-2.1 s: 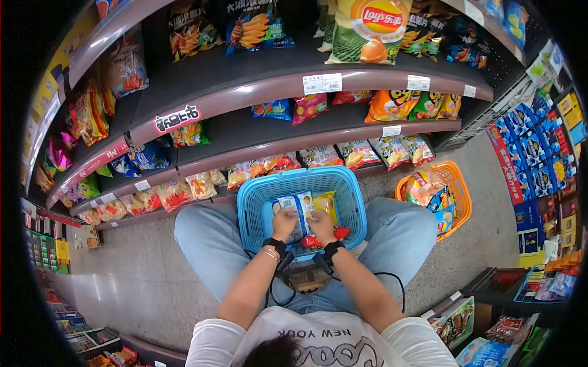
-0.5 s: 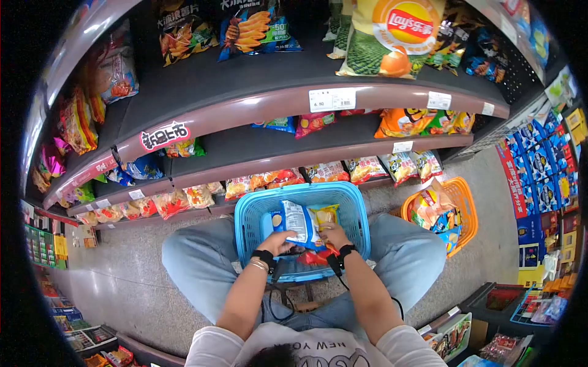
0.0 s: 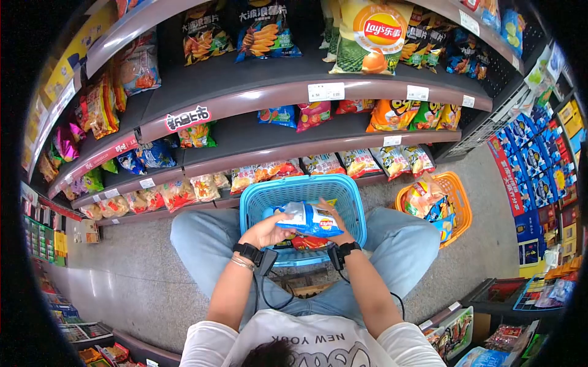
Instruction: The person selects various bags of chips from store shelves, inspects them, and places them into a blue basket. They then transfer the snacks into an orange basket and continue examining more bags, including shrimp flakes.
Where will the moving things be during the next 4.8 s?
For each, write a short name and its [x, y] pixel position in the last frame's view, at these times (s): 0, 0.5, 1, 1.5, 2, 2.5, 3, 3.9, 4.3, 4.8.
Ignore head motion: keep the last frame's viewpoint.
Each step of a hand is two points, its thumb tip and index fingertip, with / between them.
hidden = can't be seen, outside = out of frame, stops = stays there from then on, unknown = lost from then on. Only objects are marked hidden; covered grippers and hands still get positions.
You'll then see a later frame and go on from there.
blue and white Lay's chip bag: [309, 219] [315, 203] [302, 211] [303, 212] [308, 215] [317, 206] [283, 204] [304, 215] [311, 197] [284, 200]
left hand: [290, 213]/[295, 218] [291, 220]/[285, 202] [295, 217]/[290, 207] [296, 218]/[291, 207] [300, 224]/[294, 210] [298, 219]/[285, 201] [287, 211]/[278, 203] [297, 221]/[294, 211] [308, 230]/[298, 210] [283, 218]/[279, 201]
right hand: [313, 228]/[319, 204] [315, 225]/[314, 212] [313, 219]/[313, 210] [314, 221]/[315, 211] [317, 218]/[320, 210] [313, 221]/[320, 207] [309, 221]/[309, 210] [313, 227]/[316, 215] [307, 224]/[321, 210] [318, 213]/[334, 188]

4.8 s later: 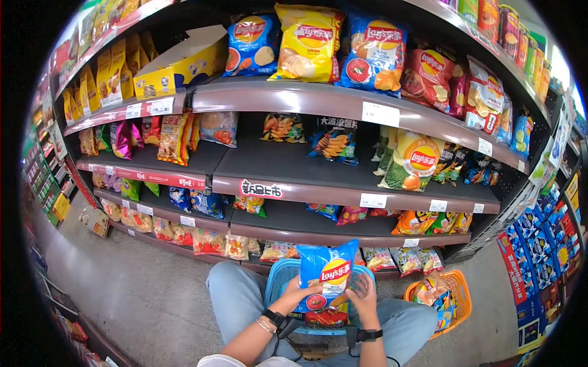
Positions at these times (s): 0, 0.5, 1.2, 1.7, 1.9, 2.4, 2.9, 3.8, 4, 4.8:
blue and white Lay's chip bag: [326, 275] [289, 160] [239, 36] [242, 40] [242, 40] [238, 50] stops
red potato snack bag: [326, 317] [326, 317] [326, 317] [326, 317] [326, 317] [326, 317] [326, 317] [325, 315] [324, 315] [329, 280]
left hand: [321, 289]/[318, 275] [255, 186]/[237, 153] [229, 51]/[208, 43] [234, 60]/[210, 51] [234, 60]/[210, 51] [247, 66]/[225, 52] [316, 255]/[314, 246] [322, 313]/[317, 312] [315, 318]/[310, 309] [323, 276]/[321, 269]
right hand: [348, 290]/[363, 274] [309, 191]/[318, 165] [233, 52]/[259, 29] [248, 59]/[265, 28] [252, 60]/[266, 28] [273, 76]/[286, 67] [334, 258]/[337, 254] [339, 308]/[344, 310] [337, 308]/[341, 308] [330, 299]/[350, 276]

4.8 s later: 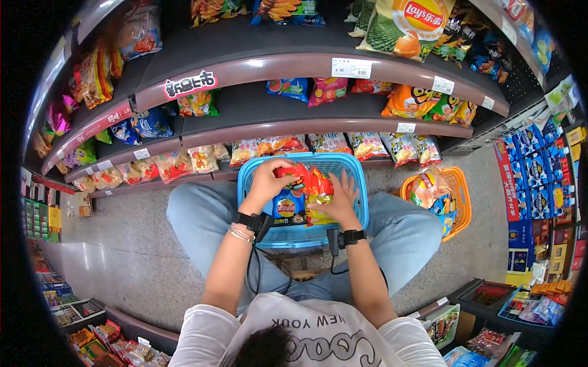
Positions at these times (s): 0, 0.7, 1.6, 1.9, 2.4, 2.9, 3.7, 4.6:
red potato snack bag: [305, 182] [300, 188] [302, 194] [304, 195] [317, 176] [289, 167] [318, 184] [369, 112]
left hand: [296, 179]/[292, 169] [297, 187]/[293, 170] [300, 195]/[295, 176] [300, 194]/[295, 176] [298, 190]/[283, 168] [290, 186]/[284, 172] [299, 199]/[297, 177] [364, 136]/[348, 113]
right hand: [311, 206]/[333, 173] [308, 206]/[314, 182] [311, 200]/[312, 191] [309, 205]/[313, 195] [311, 194]/[327, 177] [313, 190]/[324, 176] [300, 212]/[318, 185] [376, 134]/[389, 120]

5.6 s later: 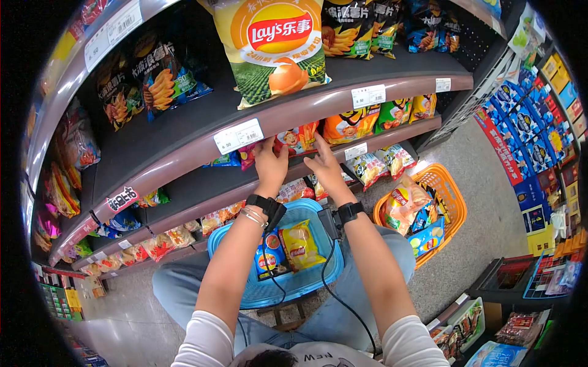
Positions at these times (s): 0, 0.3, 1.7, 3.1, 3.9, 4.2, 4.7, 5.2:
blue Lay's chip bag with black top: [271, 256] [271, 256] [271, 256] [269, 254] [265, 257] [272, 258] [260, 251] [269, 242]
left hand: [286, 147]/[274, 134] [289, 146]/[279, 132] [274, 209]/[274, 204] [264, 260]/[257, 263] [261, 260]/[263, 265] [269, 268]/[274, 266] [246, 265]/[256, 267] [254, 267]/[266, 268]
right hand: [306, 160]/[317, 133] [307, 159]/[318, 133] [292, 212]/[292, 207] [278, 263]/[285, 257] [269, 266]/[273, 259] [276, 256]/[275, 250] [273, 254]/[263, 235] [267, 268]/[275, 242]

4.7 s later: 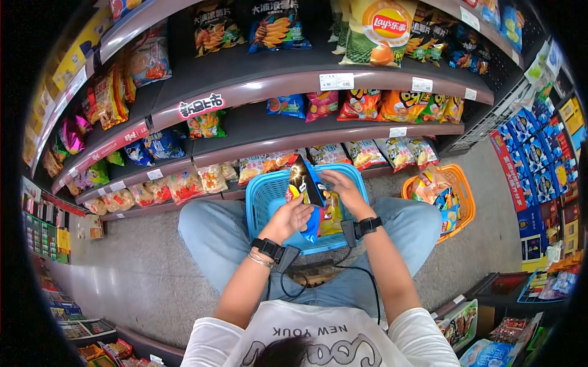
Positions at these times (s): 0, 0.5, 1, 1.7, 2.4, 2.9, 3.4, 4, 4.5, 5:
blue Lay's chip bag with black top: [306, 195] [318, 186] [315, 189] [315, 185] [311, 195] [308, 194] [311, 181] [315, 185] [303, 180] [308, 181]
left hand: [301, 196]/[307, 202] [315, 194]/[323, 198] [307, 197]/[301, 185] [309, 193]/[302, 185] [307, 196]/[302, 187] [303, 192]/[299, 185] [308, 199]/[299, 184] [312, 202]/[305, 190] [315, 210]/[303, 186] [301, 192]/[299, 185]
right hand: [329, 190]/[323, 172] [314, 208]/[326, 186] [317, 213]/[321, 192] [324, 192]/[325, 185] [323, 196]/[324, 191] [320, 197]/[321, 187] [318, 201]/[320, 190] [322, 195]/[325, 187] [312, 204]/[313, 190] [333, 187]/[335, 178]

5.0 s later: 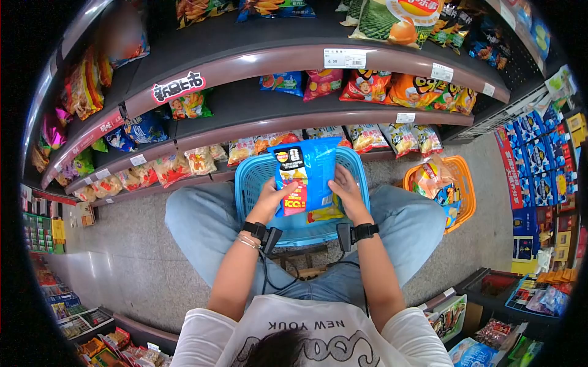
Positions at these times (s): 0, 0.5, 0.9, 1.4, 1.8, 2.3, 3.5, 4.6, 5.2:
blue Lay's chip bag with black top: [304, 177] [304, 177] [312, 182] [316, 191] [303, 171] [285, 146] [283, 183] [291, 195] [289, 195]
left hand: [296, 184]/[294, 175] [296, 181]/[294, 174] [298, 190]/[296, 179] [301, 202]/[295, 176] [298, 191]/[286, 173] [277, 169]/[270, 152] [274, 208]/[264, 180] [285, 214]/[275, 187] [285, 214]/[275, 190]
right hand: [332, 180]/[334, 168] [324, 182]/[329, 171] [299, 205]/[317, 178] [319, 209]/[320, 188] [310, 202]/[321, 177] [297, 174]/[305, 151] [287, 200]/[299, 167] [298, 211]/[307, 185] [297, 213]/[307, 183]

